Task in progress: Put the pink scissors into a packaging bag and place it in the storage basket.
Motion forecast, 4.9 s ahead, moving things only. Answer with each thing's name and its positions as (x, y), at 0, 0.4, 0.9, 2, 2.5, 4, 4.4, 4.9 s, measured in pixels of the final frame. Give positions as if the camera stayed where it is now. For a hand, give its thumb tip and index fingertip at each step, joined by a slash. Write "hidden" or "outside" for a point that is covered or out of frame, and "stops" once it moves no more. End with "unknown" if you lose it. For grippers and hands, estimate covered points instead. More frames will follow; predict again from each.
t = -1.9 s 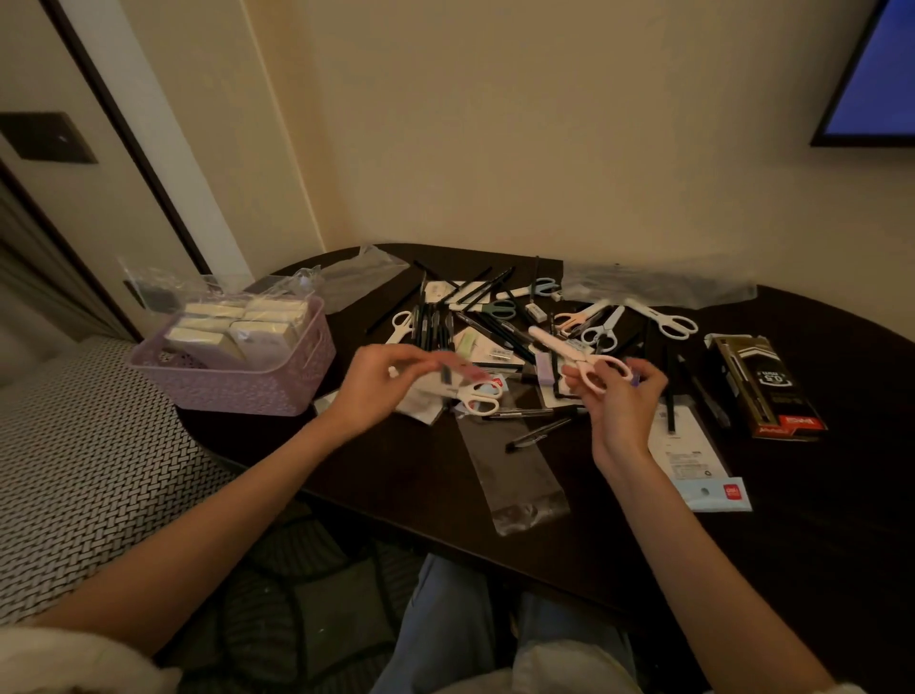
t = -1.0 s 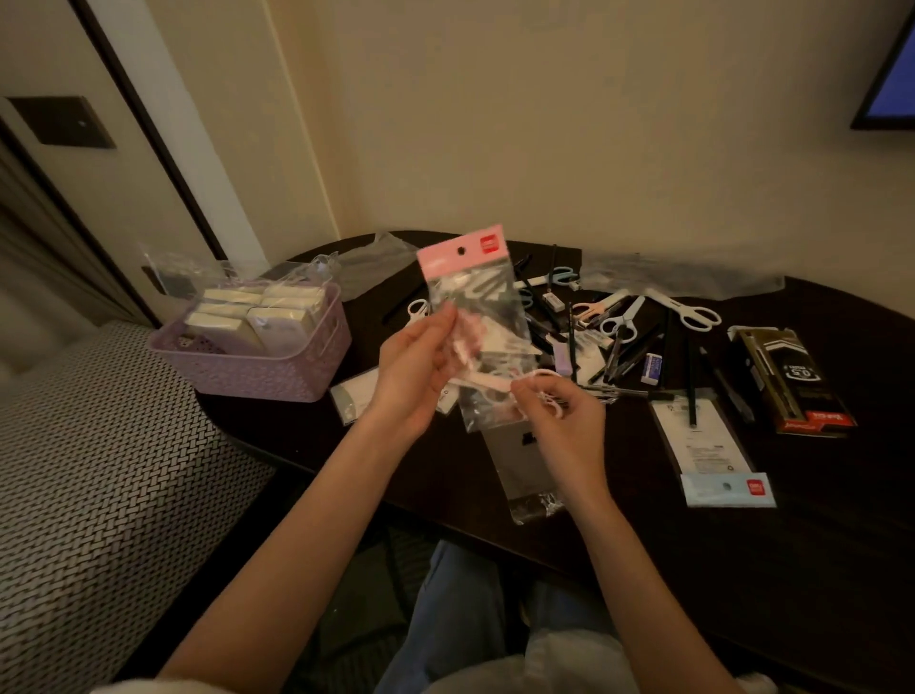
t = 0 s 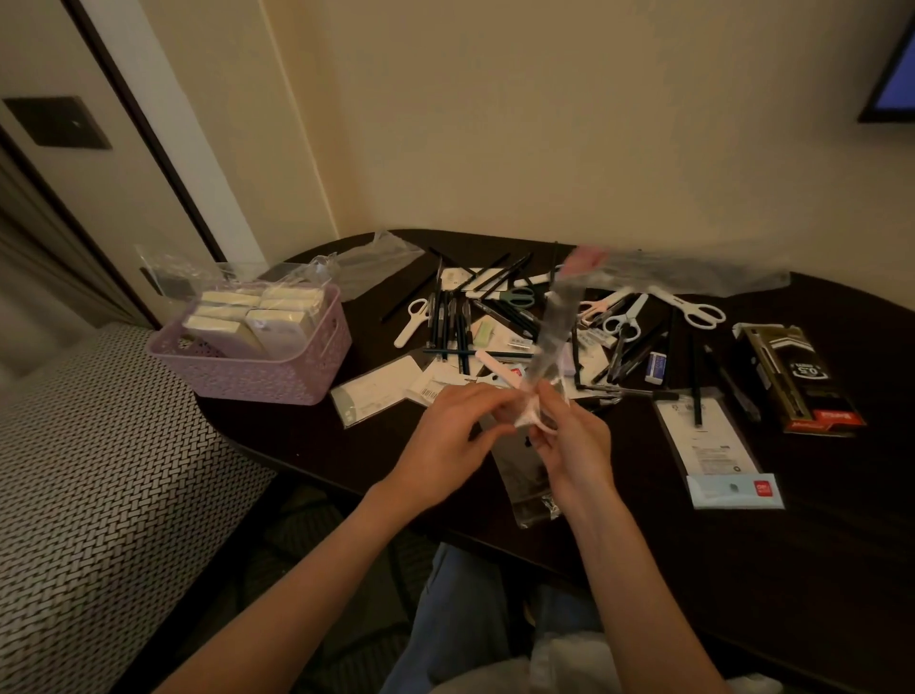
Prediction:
pink scissors: (518, 384) (513, 378) (506, 388) (484, 375) (499, 375) (477, 385) (469, 387) (456, 385)
clear bag with pink header: (558, 329) (530, 305) (617, 360) (497, 361) (380, 324) (437, 364) (434, 362) (447, 361)
left hand: (512, 427)/(526, 387) (474, 387)/(482, 367) (507, 415)/(496, 405) (426, 397)/(433, 386) (340, 361)/(332, 355) (462, 369)/(475, 365) (456, 370)/(470, 366) (453, 361)/(465, 355)
right hand: (537, 385)/(527, 386) (519, 365)/(507, 369) (526, 382)/(510, 376) (505, 372)/(494, 369) (512, 380)/(502, 365) (476, 384)/(491, 348) (475, 388)/(473, 368) (468, 383)/(465, 370)

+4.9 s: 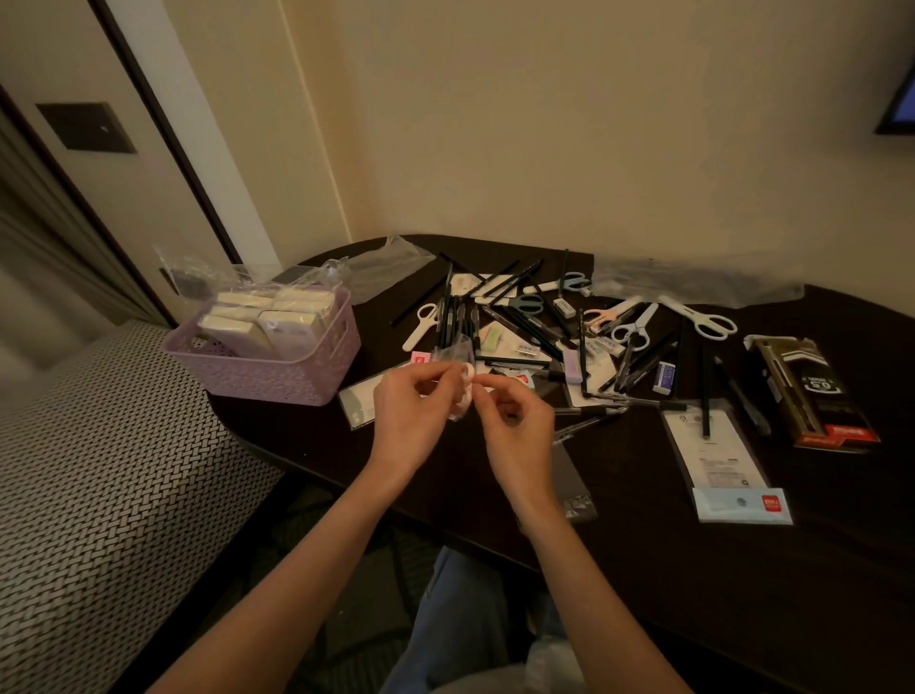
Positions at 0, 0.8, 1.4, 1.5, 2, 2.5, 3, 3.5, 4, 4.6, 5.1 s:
pink scissors: (462, 389) (438, 348) (449, 425) (445, 425) (375, 388) (176, 252) (163, 266) (200, 263) (252, 347) (289, 359) (284, 362)
clear bag with pink header: (453, 365) (432, 340) (458, 432) (454, 432) (383, 391) (182, 246) (165, 261) (201, 261) (245, 348) (278, 360) (272, 360)
left hand: (459, 365)/(471, 360) (418, 278)/(426, 274) (426, 350)/(429, 342) (417, 360)/(413, 341) (337, 341)/(343, 344) (142, 191)/(144, 182) (132, 228)/(148, 233) (193, 249)/(178, 235) (252, 341)/(243, 340) (299, 338)/(296, 369) (236, 331)/(232, 347)
right hand: (474, 388)/(471, 375) (438, 353)/(436, 328) (448, 401)/(449, 396) (443, 402)/(444, 397) (376, 370)/(377, 366) (270, 296)/(275, 274) (238, 327)/(261, 251) (254, 306)/(281, 283) (254, 307)/(283, 276) (255, 307)/(284, 276) (255, 310)/(287, 283)

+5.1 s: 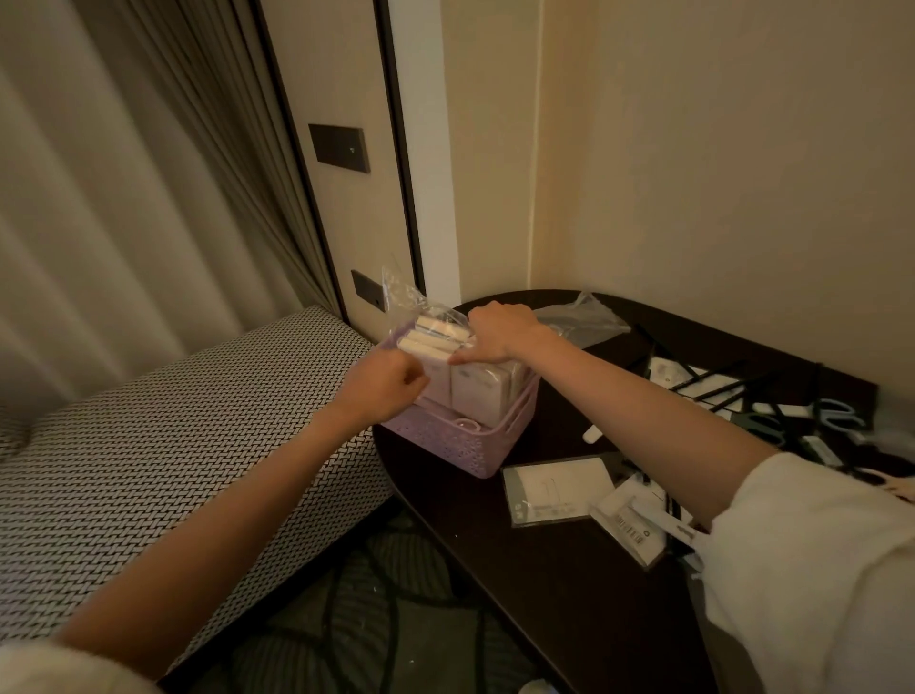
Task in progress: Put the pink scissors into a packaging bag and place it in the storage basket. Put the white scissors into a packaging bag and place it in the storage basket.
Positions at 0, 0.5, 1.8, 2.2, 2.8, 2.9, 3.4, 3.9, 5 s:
white scissors with blade cap: (678, 528) (678, 528) (707, 475) (704, 456) (727, 467) (726, 469) (744, 496) (766, 512) (720, 522)
packaging bag with white card: (633, 521) (633, 521) (655, 508) (674, 509) (719, 510) (717, 513) (655, 508) (649, 510) (722, 567)
left hand: (424, 377)/(416, 392) (476, 387)/(480, 368) (625, 505)/(635, 501) (666, 448)/(677, 442) (785, 596)/(720, 495) (801, 608)/(711, 496) (708, 535)/(641, 461) (686, 569)/(667, 482) (781, 645)/(736, 442)
right hand: (446, 359)/(482, 335) (593, 360)/(600, 326) (752, 516)/(739, 483) (689, 548)/(694, 491) (731, 539)/(729, 518) (726, 544)/(721, 526) (746, 577)/(729, 533) (862, 569)/(850, 522) (766, 562)/(745, 507)

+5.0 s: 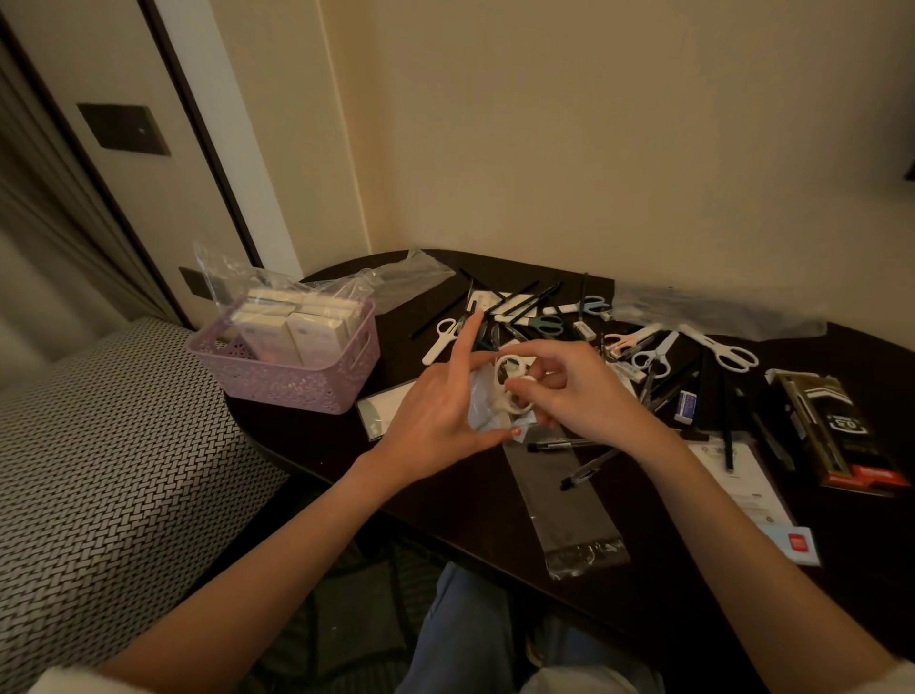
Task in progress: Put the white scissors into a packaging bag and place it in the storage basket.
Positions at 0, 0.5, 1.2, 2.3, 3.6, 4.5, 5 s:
white scissors with blade cap: (509, 384) (488, 393) (462, 386) hidden hidden (357, 301) (288, 282)
packaging bag with white card: (492, 398) (483, 399) (460, 393) (462, 436) (461, 436) (364, 303) (303, 288)
left hand: (526, 430)/(477, 306) (520, 419)/(460, 320) (499, 416)/(448, 333) (452, 483)/(450, 466) (438, 469)/(442, 456) (337, 313)/(342, 308) (284, 315)/(280, 313)
right hand: (509, 380)/(495, 351) (498, 393)/(493, 383) (472, 378)/(466, 370) (478, 474)/(475, 464) (470, 458)/(482, 435) (383, 285)/(380, 289) (307, 296)/(318, 297)

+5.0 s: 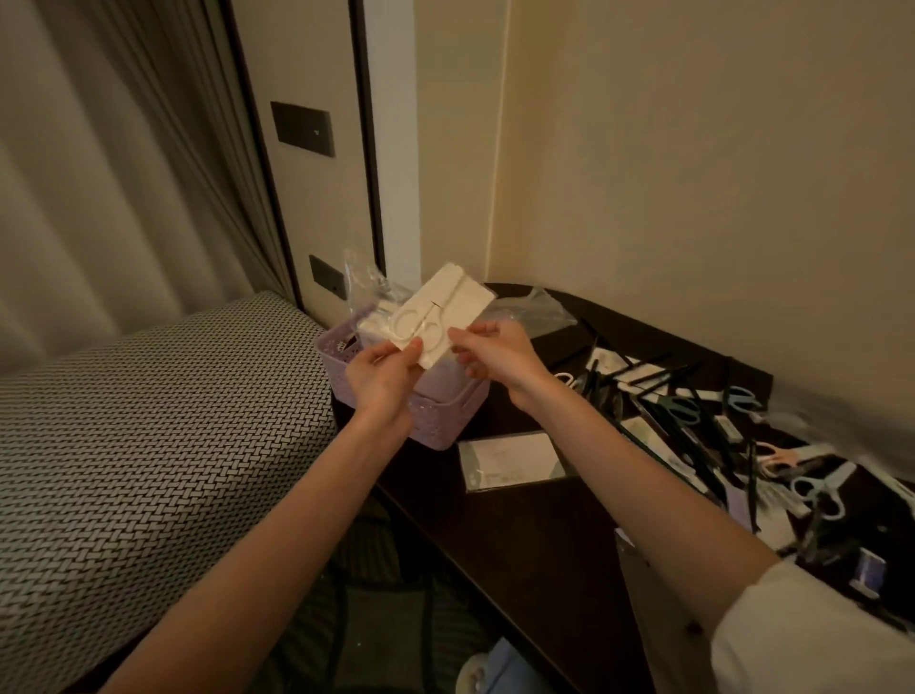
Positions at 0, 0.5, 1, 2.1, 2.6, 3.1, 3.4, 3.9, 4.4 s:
white scissors with blade cap: (432, 312) (398, 322) (391, 364) hidden hidden hidden hidden hidden hidden
packaging bag with white card: (436, 315) (403, 319) (393, 361) (402, 380) stops
clear bag with blue header: (665, 615) (665, 615) (665, 615) (665, 615) (665, 615) (665, 615) (665, 615) (658, 606) (611, 474)
black gel pen: (765, 649) (765, 649) (765, 649) (765, 649) (765, 649) (765, 649) (755, 654) (741, 636) (719, 587)
left hand: (420, 344)/(416, 341) (383, 337)/(365, 322) (354, 358)/(344, 354) (354, 354)/(341, 344) (478, 401)/(477, 375) (626, 540)/(631, 505) (639, 563)/(610, 515) (647, 547)/(635, 546) (611, 434)/(608, 436)
right hand: (448, 331)/(455, 332) (416, 327)/(416, 307) (413, 359)/(403, 353) (422, 371)/(411, 371) (595, 401)/(579, 393) (739, 566)/(717, 543) (718, 633)/(697, 598) (710, 623)/(701, 596) (707, 576)/(700, 556)

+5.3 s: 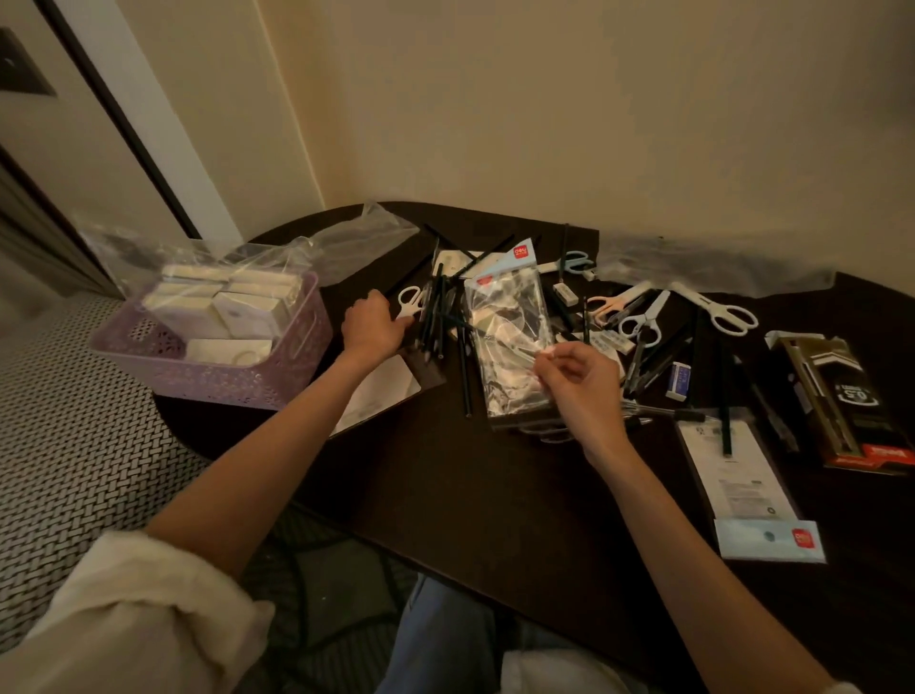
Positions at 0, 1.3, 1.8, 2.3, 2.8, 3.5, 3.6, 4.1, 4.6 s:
white scissors with blade cap: (405, 309) (479, 354) (531, 338) (548, 320) (531, 326) (525, 350) (527, 358) (529, 398) (510, 449)
clear bag with blue header: (509, 336) (555, 336) (521, 338) (523, 320) (424, 317) (431, 371) (440, 366) (453, 377) (450, 377)
left hand: (409, 316)/(385, 304) (450, 334)/(456, 338) (455, 320)/(447, 331) (504, 370)/(517, 363) (467, 358)/(475, 337) (501, 420)/(507, 372) (496, 419)/(493, 371) (475, 413)/(480, 400) (465, 413)/(469, 402)
right hand: (537, 357)/(534, 355) (580, 347)/(552, 348) (549, 344)/(532, 348) (551, 333)/(534, 329) (532, 343)/(506, 335) (526, 364)/(504, 354) (528, 367)/(499, 365) (532, 401)/(517, 410) (517, 444)/(508, 447)

